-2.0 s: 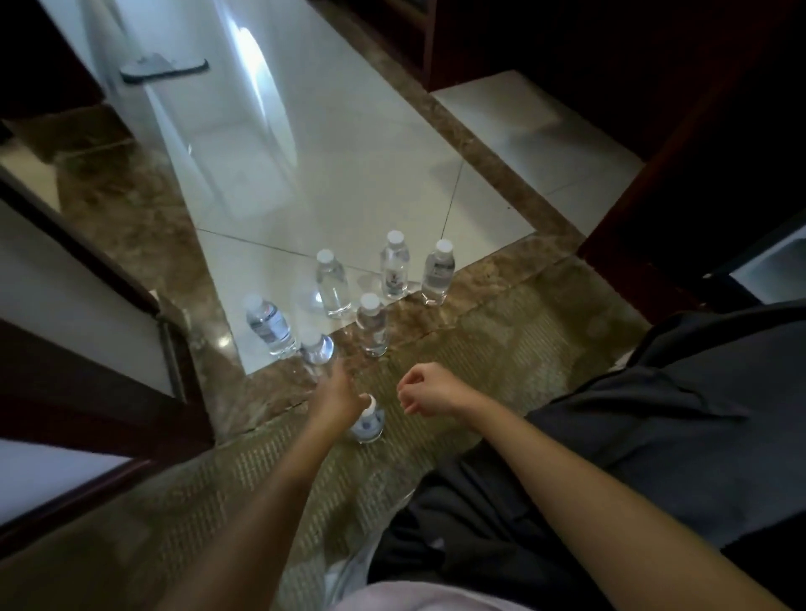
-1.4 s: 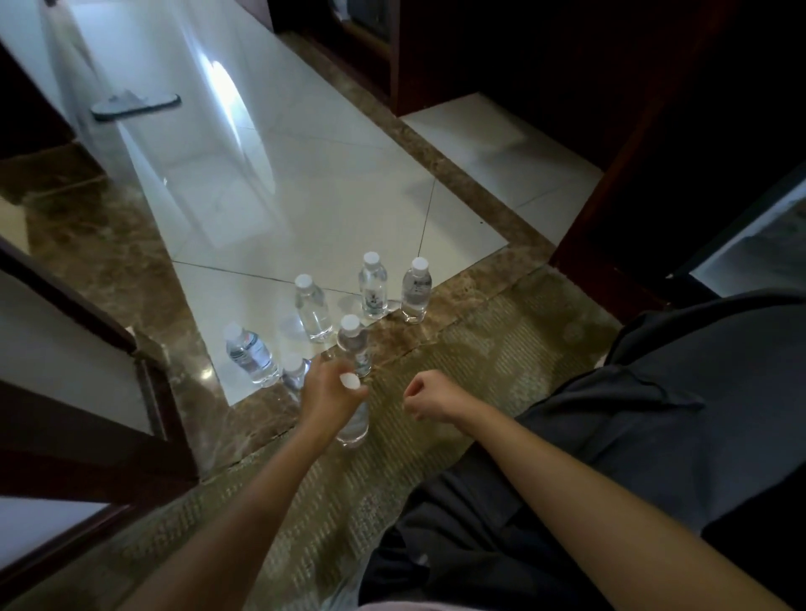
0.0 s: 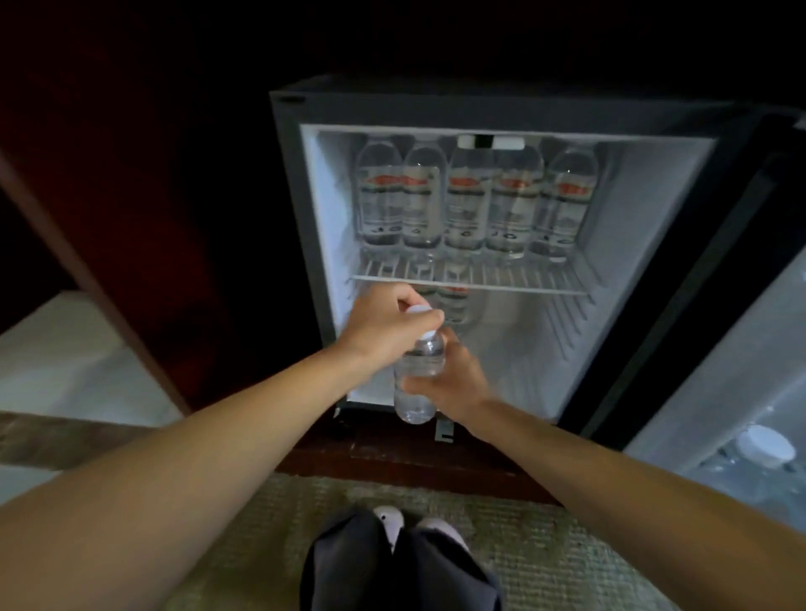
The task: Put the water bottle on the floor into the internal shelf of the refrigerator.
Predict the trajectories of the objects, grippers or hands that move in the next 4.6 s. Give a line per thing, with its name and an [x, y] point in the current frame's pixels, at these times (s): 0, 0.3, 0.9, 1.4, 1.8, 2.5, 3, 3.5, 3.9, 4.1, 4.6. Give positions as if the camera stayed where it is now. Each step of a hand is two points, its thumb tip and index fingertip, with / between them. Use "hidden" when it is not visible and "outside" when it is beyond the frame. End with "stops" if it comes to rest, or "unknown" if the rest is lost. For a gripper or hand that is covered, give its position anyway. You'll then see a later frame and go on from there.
clear water bottle with white cap: [419, 368] [459, 341] [481, 312] [483, 307] stops
left hand: [442, 312]/[438, 315] [435, 315]/[453, 310] [422, 313]/[435, 301] [441, 312]/[442, 292] [363, 323]/[375, 310] unknown
right hand: [400, 377]/[416, 323] [444, 351]/[457, 325] [464, 310]/[482, 296] [475, 320]/[500, 309] [408, 357]/[407, 326] unknown

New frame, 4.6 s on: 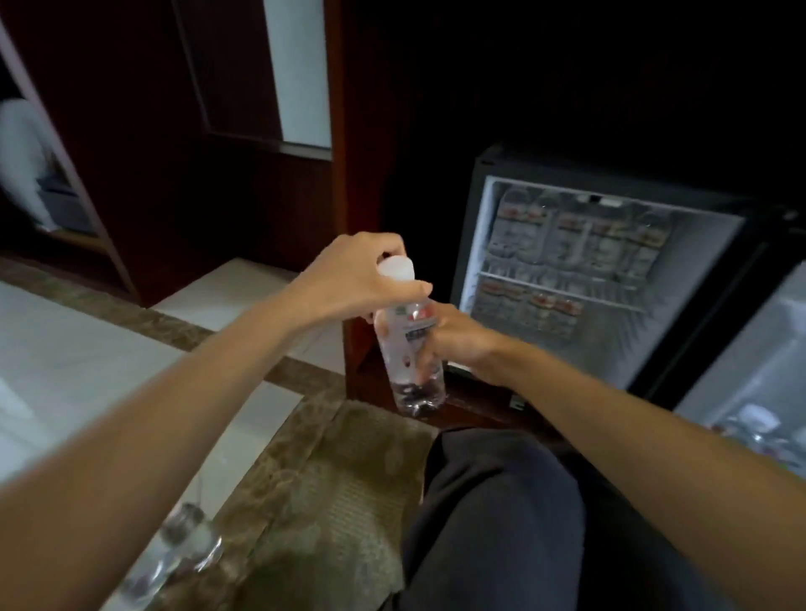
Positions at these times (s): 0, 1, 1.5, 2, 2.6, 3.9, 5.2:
clear water bottle with white cap: [409, 340] [564, 345] [584, 331] [592, 327] stops
clear water bottle with white cap: outside outside outside outside outside outside [100, 602]
left hand: [434, 280]/[406, 279] [566, 319]/[555, 319] [532, 319]/[531, 301] [533, 318]/[531, 300] [484, 310]/[484, 309] outside [91, 548]/[77, 536]
right hand: [413, 374]/[385, 329] [548, 350]/[562, 331] [572, 328]/[599, 327] [583, 332]/[605, 329] [517, 329]/[511, 329] outside outside/[158, 604]

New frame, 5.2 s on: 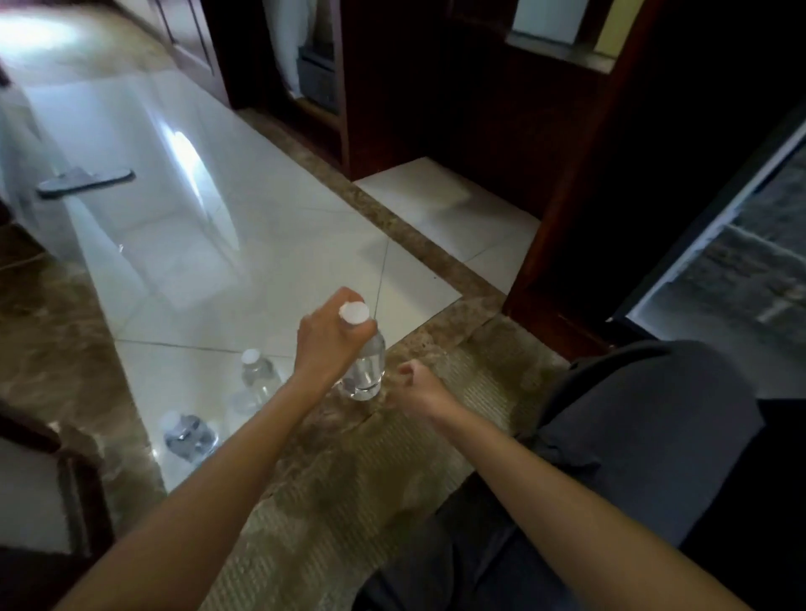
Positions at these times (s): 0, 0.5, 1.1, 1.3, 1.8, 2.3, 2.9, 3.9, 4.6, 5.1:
clear water bottle with white cap: [360, 353] [603, 240] [751, 275] [746, 283] [723, 290] [706, 273] stops
clear water bottle with white cap: [373, 352] [373, 352] [373, 352] [373, 352] [373, 352] [373, 352] [373, 352] [373, 352] [381, 355] [415, 360]
left hand: [371, 314]/[361, 304] [642, 210]/[648, 199] [803, 254]/[795, 248] [788, 272]/[789, 266] [669, 300]/[691, 294] [675, 310]/[694, 289] [668, 281]/[672, 278] [367, 341]/[364, 339] [393, 343]/[389, 340] [428, 329]/[428, 332]
right hand: [382, 392]/[390, 373] [576, 275]/[571, 238] [704, 287]/[731, 267] [709, 305]/[725, 284] [696, 298]/[717, 287] [677, 284]/[695, 276] [709, 275]/[705, 275] [423, 344]/[418, 335] [438, 355]/[439, 346] [458, 366]/[461, 363]

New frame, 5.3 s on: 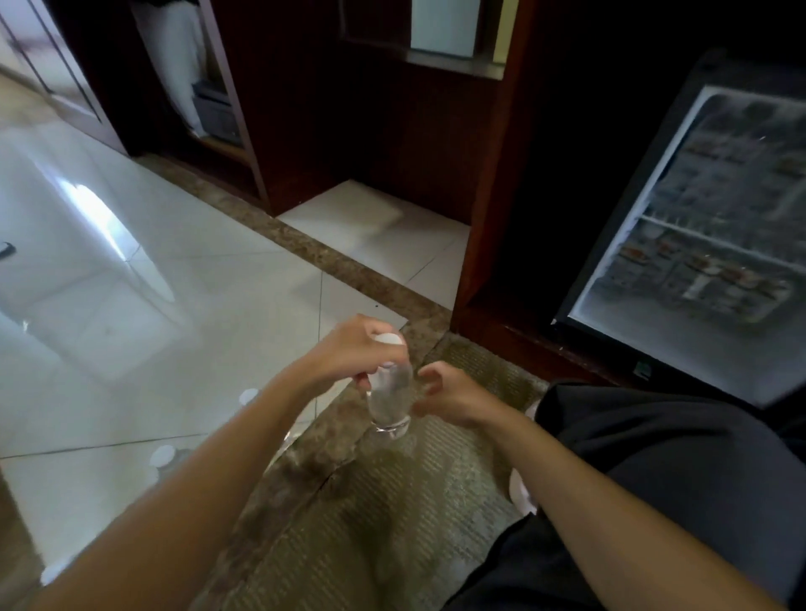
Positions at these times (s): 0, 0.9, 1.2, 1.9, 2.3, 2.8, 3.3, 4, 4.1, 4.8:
clear water bottle with white cap: [389, 387] [725, 273] [708, 270] [671, 281] [662, 274] stops
clear water bottle with white cap: [94, 577] [94, 577] [94, 577] [94, 577] [94, 577] [94, 577] [94, 577] [94, 577] [94, 577] [119, 586]
left hand: [407, 358]/[406, 363] [785, 220]/[756, 213] [758, 229]/[738, 223] [663, 282]/[653, 280] [640, 282]/[633, 272] [625, 270]/[624, 270] [474, 268]/[488, 272] [213, 563]/[213, 554] [178, 570]/[171, 553] [133, 577]/[122, 557]
right hand: [407, 412]/[413, 374] [716, 293]/[692, 233] [655, 283]/[674, 270] [639, 286]/[653, 280] [635, 282]/[664, 270] [646, 292]/[660, 278] [490, 268]/[488, 253] [261, 565]/[259, 560] [228, 578]/[230, 568] outside/[181, 589]

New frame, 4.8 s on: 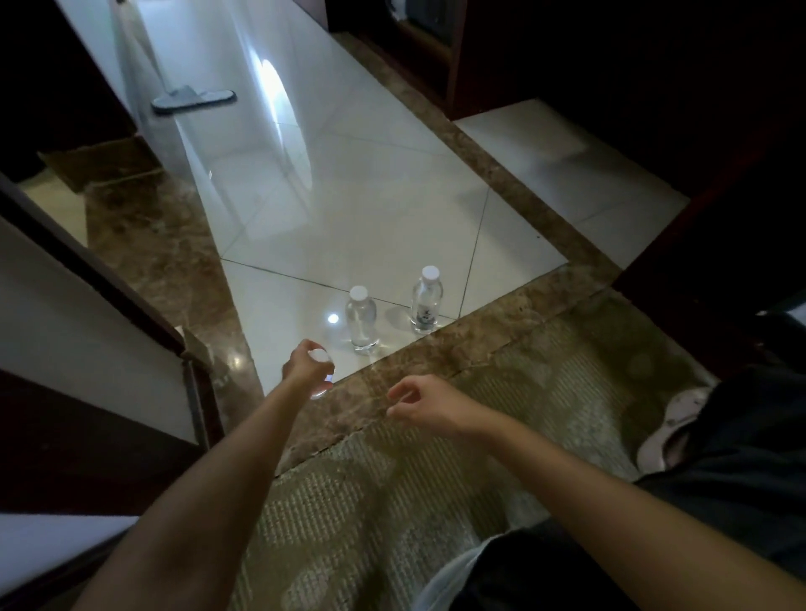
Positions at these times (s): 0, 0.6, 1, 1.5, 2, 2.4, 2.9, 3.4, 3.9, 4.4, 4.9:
clear water bottle with white cap: [319, 373] [616, 295] outside outside outside outside outside stops
left hand: [330, 371]/[323, 354] [610, 255]/[617, 259] outside outside outside outside outside outside [455, 233]/[459, 226] [448, 281]/[425, 259] [444, 293]/[439, 291]
right hand: [388, 405]/[386, 389] [575, 337]/[574, 288] outside outside outside outside outside outside [516, 263]/[505, 256] [501, 308]/[492, 306] [511, 295]/[499, 297]

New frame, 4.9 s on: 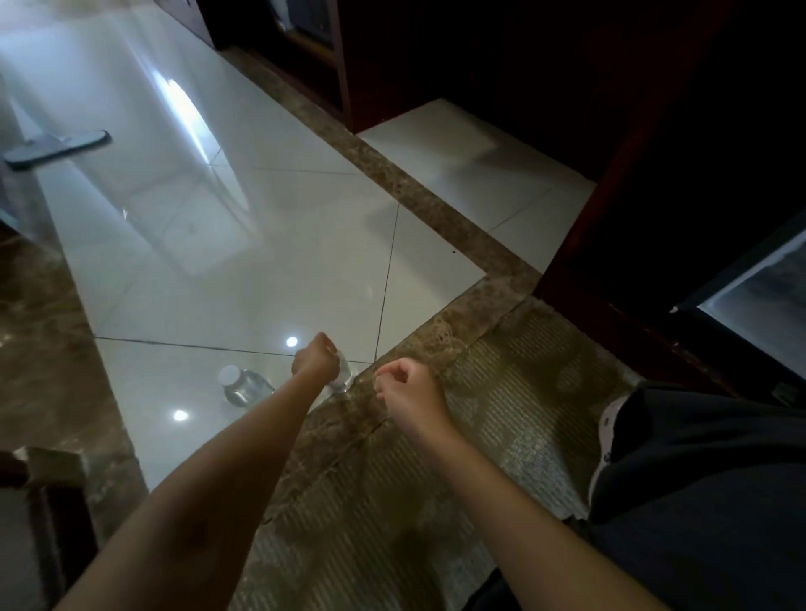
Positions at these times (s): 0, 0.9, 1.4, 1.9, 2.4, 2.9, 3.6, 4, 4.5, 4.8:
clear water bottle with white cap: [336, 369] [645, 352] outside outside outside outside outside outside hidden hidden
left hand: [334, 354]/[331, 349] [706, 301]/[729, 309] outside outside outside outside outside [712, 219]/[764, 227] [269, 402]/[274, 377] [238, 407]/[228, 377]
right hand: [382, 368]/[372, 369] [585, 397]/[578, 320] outside outside outside outside outside outside [347, 406]/[351, 402] [302, 434]/[304, 433]

